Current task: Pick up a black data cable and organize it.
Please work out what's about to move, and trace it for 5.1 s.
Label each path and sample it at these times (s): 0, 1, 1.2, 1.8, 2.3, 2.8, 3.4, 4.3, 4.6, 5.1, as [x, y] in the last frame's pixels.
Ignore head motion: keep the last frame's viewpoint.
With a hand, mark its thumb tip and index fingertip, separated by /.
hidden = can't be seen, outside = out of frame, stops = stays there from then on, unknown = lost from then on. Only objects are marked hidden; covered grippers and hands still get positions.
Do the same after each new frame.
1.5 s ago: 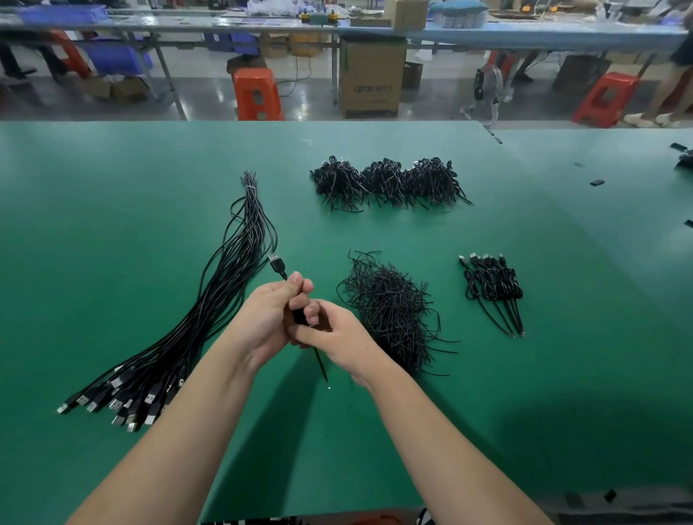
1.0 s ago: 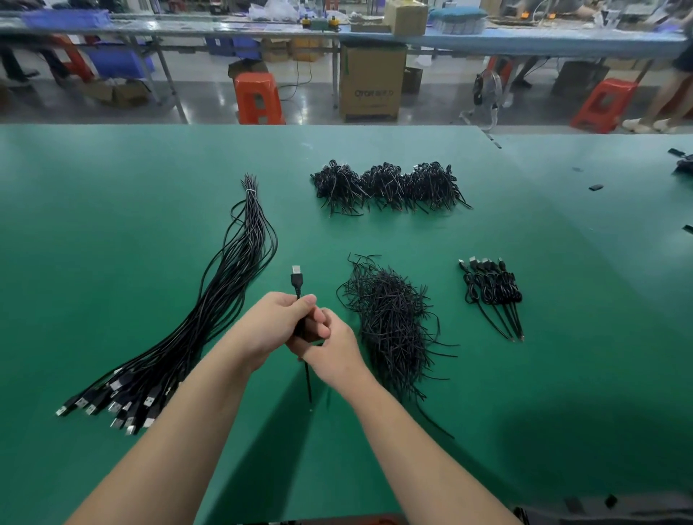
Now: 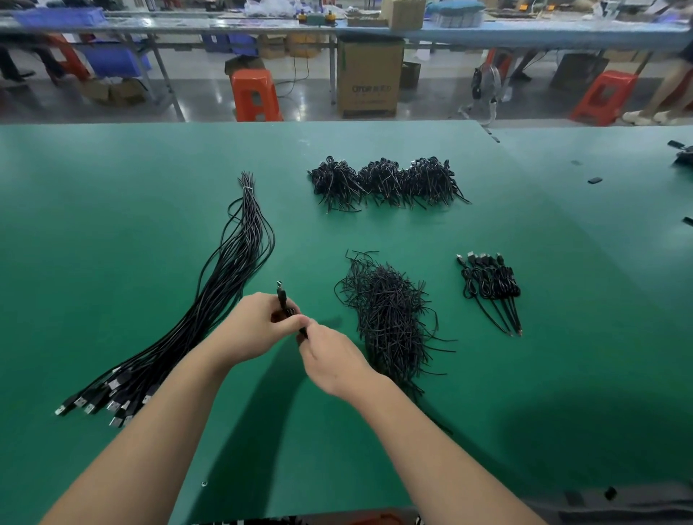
black USB data cable: [299, 326] [332, 313] [330, 312] [329, 312] [311, 319] [308, 321] [307, 322] [297, 343] [285, 353] [283, 354]
black twist tie: hidden hidden hidden [334, 294] [308, 306] [304, 316] [309, 324] [300, 332] [290, 344] hidden
left hand: [307, 318]/[300, 327] [321, 295]/[336, 286] [331, 296]/[333, 294] [325, 291]/[322, 296] [295, 310]/[296, 311] [299, 324]/[305, 323] [292, 341]/[294, 339] [296, 333]/[301, 337] [290, 344]/[294, 348] [292, 325]/[278, 353]
right hand: [303, 334]/[304, 336] [328, 323]/[328, 340] [327, 322]/[325, 337] [325, 322]/[325, 341] [310, 328]/[318, 347] [310, 329]/[309, 345] [313, 329]/[318, 349] [297, 346]/[309, 356] [291, 355]/[301, 360] [291, 363]/[303, 371]

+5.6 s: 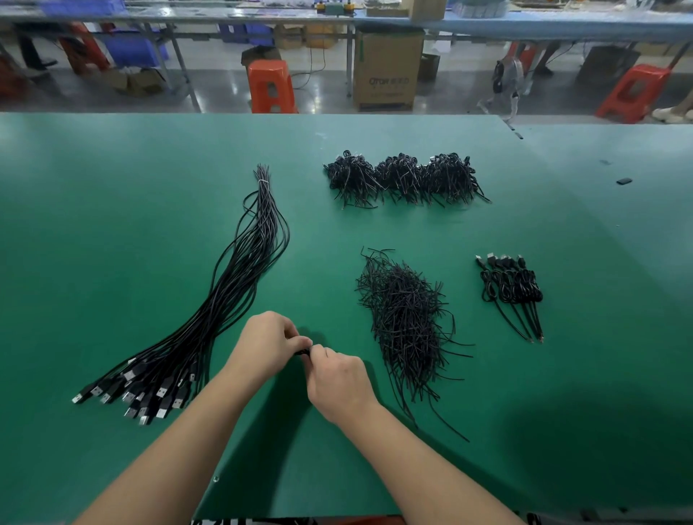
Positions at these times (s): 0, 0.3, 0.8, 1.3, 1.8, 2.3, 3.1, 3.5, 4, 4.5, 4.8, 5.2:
black USB data cable: [303, 352] [307, 351] [309, 352] [308, 357] [303, 357] [309, 310] [327, 308] [323, 310] [327, 318] [325, 310] [333, 319] [323, 309]
black twist tie: hidden hidden hidden hidden hidden [304, 313] [311, 304] [315, 314] [320, 309] [317, 312] [314, 308] [310, 302]
left hand: [308, 340]/[298, 347] [308, 338]/[309, 341] [305, 342]/[311, 343] [304, 349]/[309, 347] [290, 350]/[292, 358] [304, 317]/[303, 320] [311, 310]/[309, 317] [313, 315]/[311, 324] [308, 310]/[308, 312] [313, 310]/[308, 317] [305, 315]/[309, 318] [305, 305]/[304, 312]
right hand: [308, 360]/[318, 368] [308, 359]/[319, 368] [309, 361]/[320, 368] [311, 368]/[320, 370] [305, 361]/[312, 352] [304, 312]/[296, 304] [325, 315]/[312, 303] [322, 317]/[314, 310] [322, 307]/[324, 306] [321, 309]/[324, 305] [327, 300]/[318, 300] [325, 313]/[312, 301]

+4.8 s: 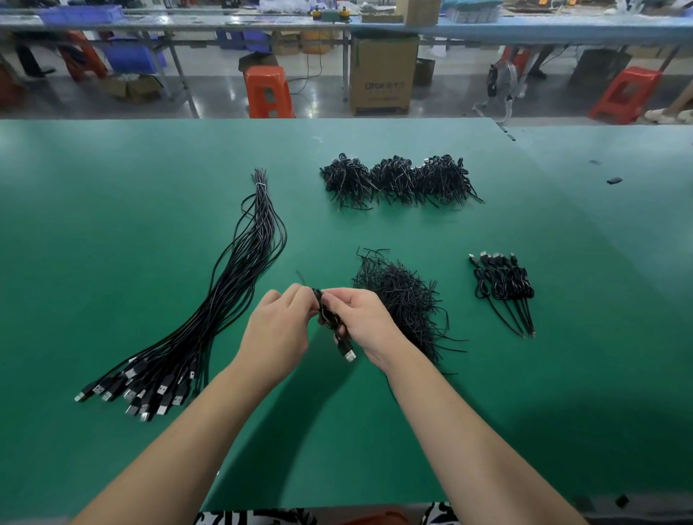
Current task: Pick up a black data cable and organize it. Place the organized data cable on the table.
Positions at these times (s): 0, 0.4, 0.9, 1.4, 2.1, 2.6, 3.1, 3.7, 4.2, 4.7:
black USB data cable: [328, 315] [318, 305] [322, 320] [323, 315] [394, 293] [463, 288] [476, 281] [482, 280] stops
left hand: [301, 312]/[305, 314] [301, 303]/[300, 309] [291, 311]/[303, 313] [313, 303]/[305, 291] [297, 305]/[288, 284] [288, 317]/[283, 305] [287, 317]/[283, 304] [288, 317]/[284, 303] [281, 318]/[276, 307] [213, 303]/[207, 306]
right hand: [322, 297]/[313, 297] [320, 310]/[307, 298] [318, 303]/[311, 326] [323, 303]/[307, 322] [386, 281]/[385, 279] [457, 277]/[479, 276] [477, 277]/[486, 272] [421, 245]/[428, 244] [321, 328]/[322, 323] [320, 326]/[320, 321]

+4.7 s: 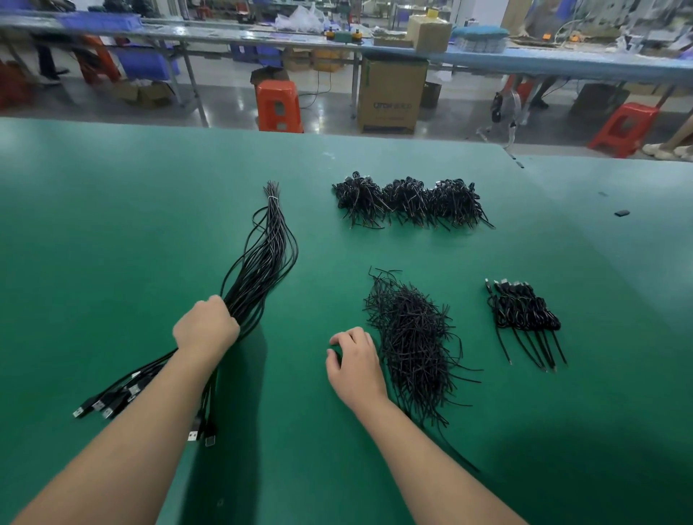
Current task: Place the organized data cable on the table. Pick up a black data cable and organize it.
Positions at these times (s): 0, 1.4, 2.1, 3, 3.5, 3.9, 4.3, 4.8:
black USB data cable: [220, 314] [305, 298] [323, 313] [348, 362] [344, 323] [339, 317] [330, 320] [321, 321]
left hand: [223, 318]/[216, 321] [298, 300]/[301, 291] [295, 338]/[272, 356] [329, 271]/[359, 280] [328, 257]/[346, 291] [333, 308]/[342, 326] [318, 285]/[345, 287] [320, 270]/[341, 298]
right hand: [332, 347]/[332, 342] [338, 278]/[317, 305] [390, 229]/[369, 229] [331, 297]/[326, 315] [348, 301]/[354, 325] [345, 292]/[348, 319] [335, 299]/[336, 328] [347, 304]/[351, 328]

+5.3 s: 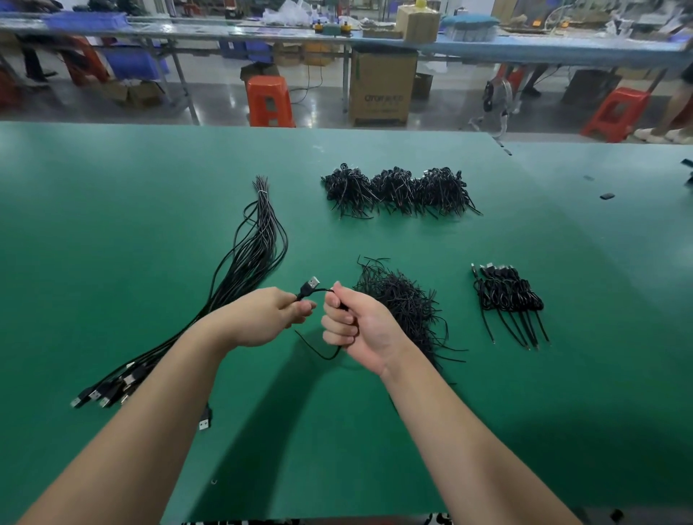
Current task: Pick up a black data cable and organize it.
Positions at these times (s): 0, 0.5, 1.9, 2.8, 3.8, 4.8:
black USB data cable: [312, 301] [276, 278] [301, 321] [306, 347] [303, 355] [297, 341]
left hand: [310, 303]/[304, 318] [273, 229]/[286, 238] [307, 290]/[321, 296] [321, 326]/[325, 348] [303, 329]/[295, 353] [306, 343]/[299, 353]
right hand: [332, 284]/[335, 305] [328, 311]/[333, 332] [292, 337]/[295, 326] [292, 369]/[300, 357] [295, 366]/[299, 367] [301, 353]/[293, 358]

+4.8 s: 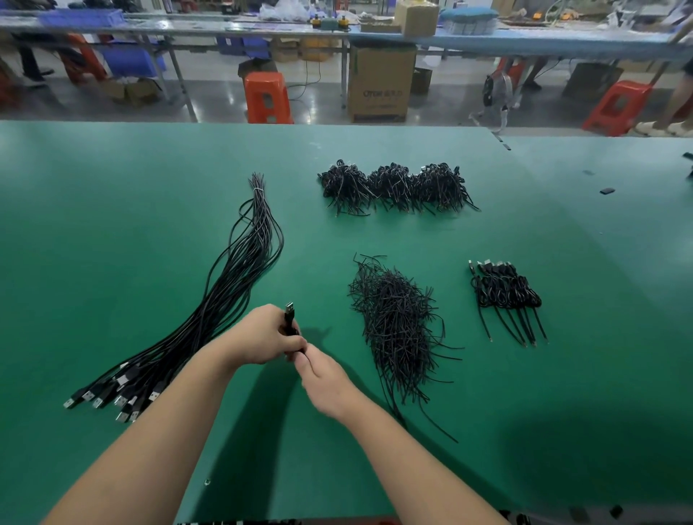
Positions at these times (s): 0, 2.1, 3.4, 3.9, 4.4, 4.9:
black USB data cable: [291, 340] [299, 331] [300, 339] [295, 357] [291, 352] [308, 360]
black twist tie: hidden [375, 311] [312, 339] [306, 350] [301, 361] [309, 368]
left hand: [300, 342]/[293, 352] [370, 310]/[373, 309] [290, 360]/[282, 363] [297, 345]/[300, 347] [297, 343]/[298, 349] [323, 336]/[301, 343]
right hand: [295, 352]/[288, 357] [330, 342]/[327, 336] [305, 345]/[304, 367] [296, 354]/[286, 372] [291, 359]/[299, 379] [295, 357]/[290, 374]

